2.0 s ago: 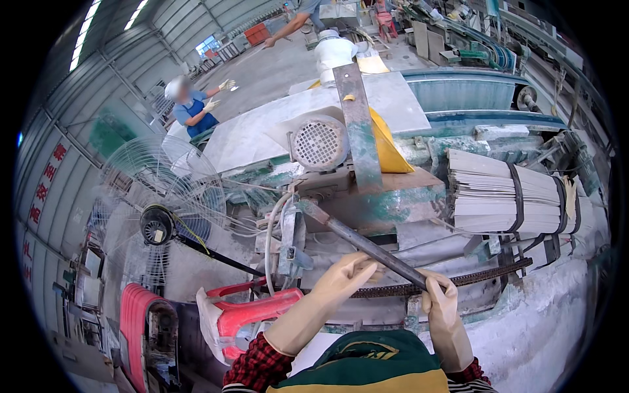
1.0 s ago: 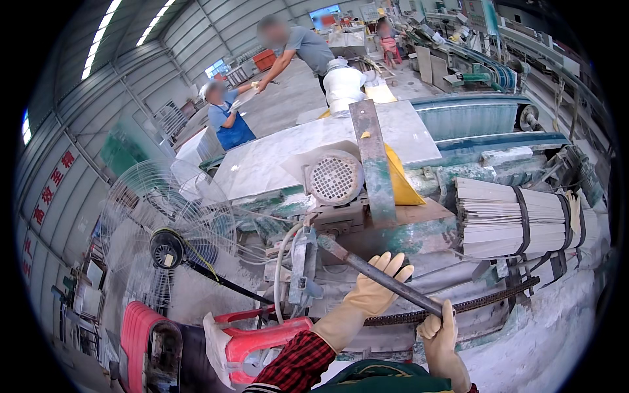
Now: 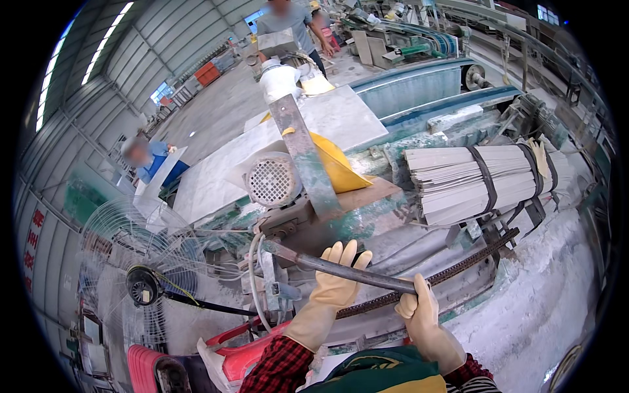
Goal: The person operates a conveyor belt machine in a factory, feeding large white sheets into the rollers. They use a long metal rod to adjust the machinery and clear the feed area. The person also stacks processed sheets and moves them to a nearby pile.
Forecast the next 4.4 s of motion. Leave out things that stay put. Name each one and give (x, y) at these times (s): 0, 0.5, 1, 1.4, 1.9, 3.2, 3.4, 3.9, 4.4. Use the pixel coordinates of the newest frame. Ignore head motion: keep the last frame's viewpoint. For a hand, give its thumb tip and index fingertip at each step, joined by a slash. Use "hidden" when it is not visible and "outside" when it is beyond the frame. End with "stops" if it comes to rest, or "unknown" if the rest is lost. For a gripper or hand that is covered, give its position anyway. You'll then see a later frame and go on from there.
dark metal rod: (358, 275) (357, 281) (349, 291) (322, 316) hidden (356, 287) (357, 276) stops
left hand: (361, 270)/(369, 254) (361, 279)/(365, 254) (335, 275)/(349, 277) (311, 300)/(313, 301) (327, 283)/(319, 289) (343, 280)/(352, 284) (340, 265)/(360, 270) (341, 257)/(355, 253) (346, 259)/(355, 258)
right hand: (419, 276)/(399, 279) (417, 280)/(400, 285) (408, 290)/(393, 288) (382, 163)/(371, 149) (351, 165)/(344, 151) (429, 222)/(422, 204) (422, 276)/(413, 263) (391, 296)/(384, 281) (391, 299)/(388, 285)

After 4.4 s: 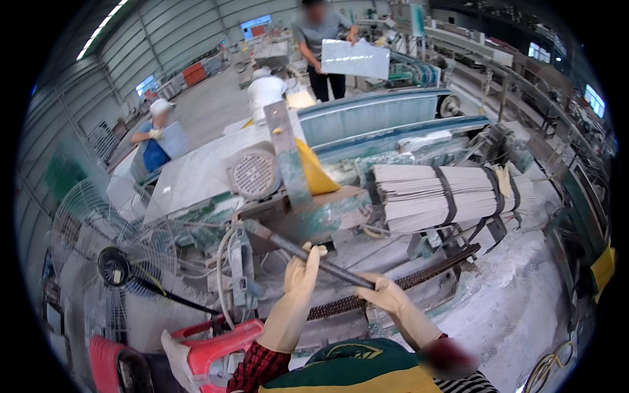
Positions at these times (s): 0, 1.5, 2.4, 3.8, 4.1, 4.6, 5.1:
dark metal rod: (323, 264) (500, 296) (546, 189) (521, 141) (512, 136) (480, 114) (457, 99)
left hand: (314, 250)/(322, 251) (496, 287)/(494, 287) (544, 185)/(540, 185) (519, 140)/(513, 140) (511, 135)/(504, 139) (481, 114)/(475, 119) (460, 98)/(454, 104)
right hand: (355, 291)/(351, 280) (506, 327)/(501, 318) (553, 328)/(551, 332) (526, 155)/(522, 158) (514, 153)/(512, 156) (485, 127)/(484, 130) (468, 101)/(465, 107)

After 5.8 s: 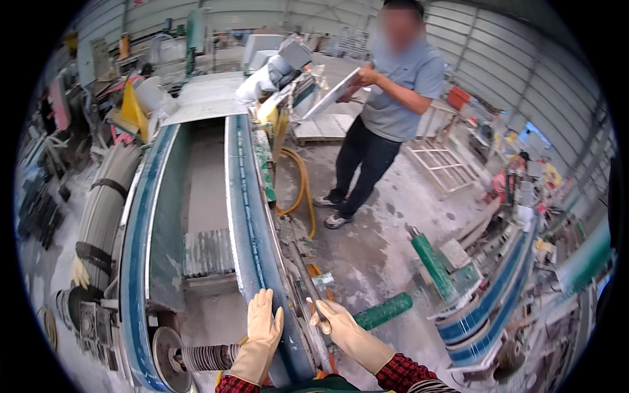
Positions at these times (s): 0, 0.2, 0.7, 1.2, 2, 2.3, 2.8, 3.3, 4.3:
dark metal rod: (310, 286) (315, 273) (293, 242) (286, 225) (277, 260) stops
left hand: (281, 311)/(269, 291) (277, 313)/(268, 295) (281, 317)/(271, 300) (284, 318)/(273, 303) (278, 313)/(272, 298) (224, 325)/(213, 312) (165, 348)/(140, 337) (163, 346)/(130, 330) (155, 347)/(136, 334)
right hand: (318, 300)/(307, 303) (318, 293)/(310, 296) (297, 255)/(290, 260) (275, 234)/(274, 235) (304, 339)/(297, 321) (299, 352)/(291, 330) (283, 345)/(281, 324) (260, 331)/(258, 309) (263, 343)/(260, 318)

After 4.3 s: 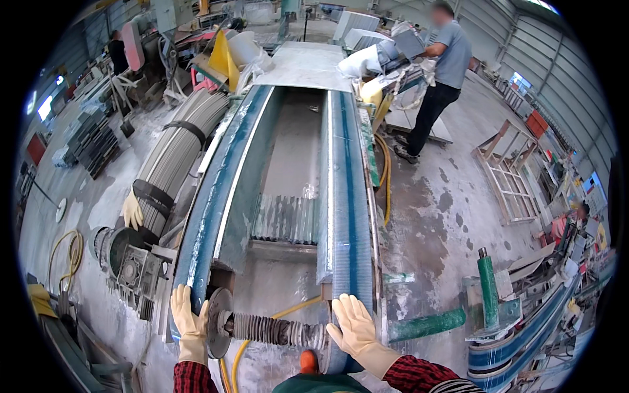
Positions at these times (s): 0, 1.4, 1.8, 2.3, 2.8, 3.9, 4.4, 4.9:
left hand: (203, 304)/(186, 288) (213, 275)/(207, 258) (211, 276)/(206, 259) stops
right hand: (329, 326)/(336, 302) (335, 304)/(338, 291) (335, 304)/(338, 292) (334, 307)/(338, 295) (335, 309)/(338, 297) (335, 314)/(338, 301) stops

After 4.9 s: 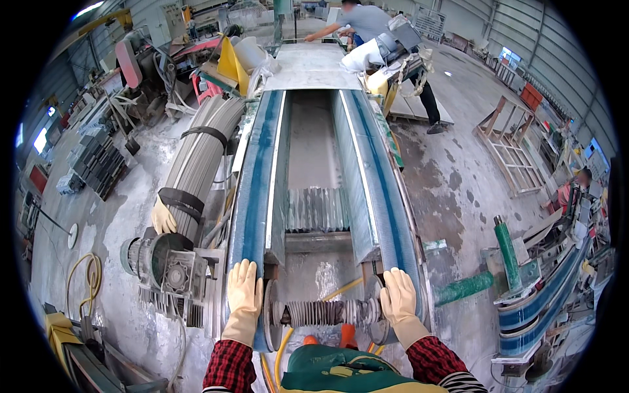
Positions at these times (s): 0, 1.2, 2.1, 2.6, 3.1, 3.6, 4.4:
left hand: (259, 280)/(253, 264) (260, 284)/(252, 267) (260, 287)/(252, 271) (261, 289)/(253, 273) (261, 291)/(253, 275) (261, 294)/(253, 278) (260, 297)/(252, 281)

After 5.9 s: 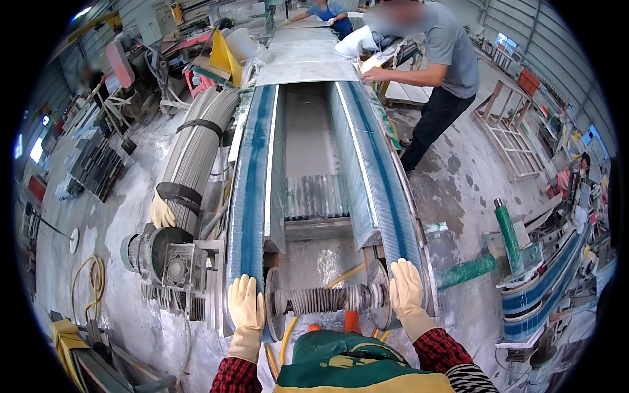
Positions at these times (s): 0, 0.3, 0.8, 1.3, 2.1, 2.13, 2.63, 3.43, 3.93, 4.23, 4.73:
left hand: (260, 295)/(252, 280) (260, 297)/(252, 281) (260, 299)/(252, 283) (260, 301)/(252, 285) (264, 298)/(258, 283) (265, 296)/(259, 281) (274, 298)/(267, 282) (276, 309)/(275, 295) (276, 306)/(269, 288) (272, 296)/(267, 280) (269, 271)/(266, 254)
right hand: (396, 278)/(396, 266) (396, 280)/(397, 267) (396, 282)/(397, 270) (396, 285)/(397, 271) (403, 284)/(403, 269) (404, 282)/(404, 267) (400, 278)/(416, 253) (393, 282)/(414, 258) (387, 284)/(411, 259) (385, 270)/(403, 252) (384, 261)/(397, 238)

